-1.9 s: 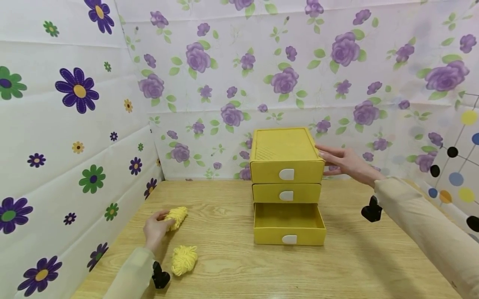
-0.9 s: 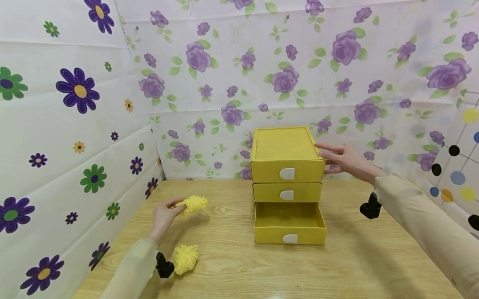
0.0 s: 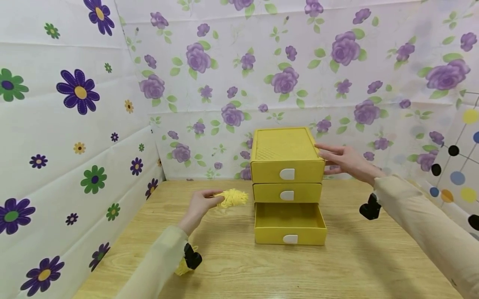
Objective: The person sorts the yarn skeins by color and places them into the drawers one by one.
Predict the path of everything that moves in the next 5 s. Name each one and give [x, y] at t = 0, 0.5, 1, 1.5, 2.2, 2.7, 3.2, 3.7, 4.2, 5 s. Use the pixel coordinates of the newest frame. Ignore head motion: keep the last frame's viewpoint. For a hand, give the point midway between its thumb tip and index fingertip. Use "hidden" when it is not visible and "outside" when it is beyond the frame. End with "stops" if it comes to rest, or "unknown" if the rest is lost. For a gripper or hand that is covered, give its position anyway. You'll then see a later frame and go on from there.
elongated yellow yarn skein: [232, 198] [255, 200] [276, 204] [292, 209] [299, 210] [298, 224] stops
left hand: [222, 193] [243, 194] [264, 197] [278, 201] [286, 203] [291, 209] [276, 203] [257, 199] [235, 198] [194, 217]

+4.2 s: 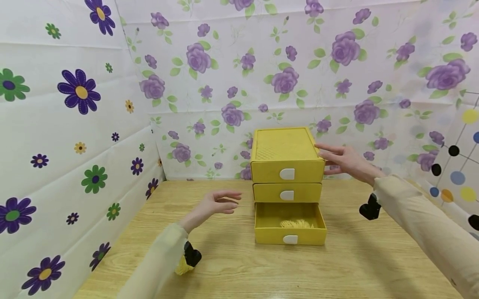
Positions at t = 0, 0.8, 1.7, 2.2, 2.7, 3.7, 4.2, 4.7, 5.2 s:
round yellow yarn skein: [183, 264] [183, 264] [183, 264] [183, 261] [191, 246] [225, 207] [239, 205] [255, 209] [265, 213]
left hand: [236, 198] [194, 217] [186, 247] [184, 252] [191, 236] [223, 202] [235, 199] [249, 203] [260, 205]

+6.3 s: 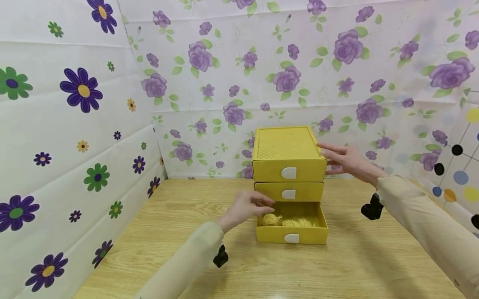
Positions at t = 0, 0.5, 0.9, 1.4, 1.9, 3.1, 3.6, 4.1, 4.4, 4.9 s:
yellow drawer with white handle: [292, 230] [292, 230] [292, 230] [292, 230] [292, 230] [290, 225] [290, 222] [289, 217] [288, 215] [287, 211]
left hand: [270, 206] [276, 221] [276, 230] [279, 237] [282, 239] [280, 227] [280, 225] [280, 218] [279, 215] [279, 210]

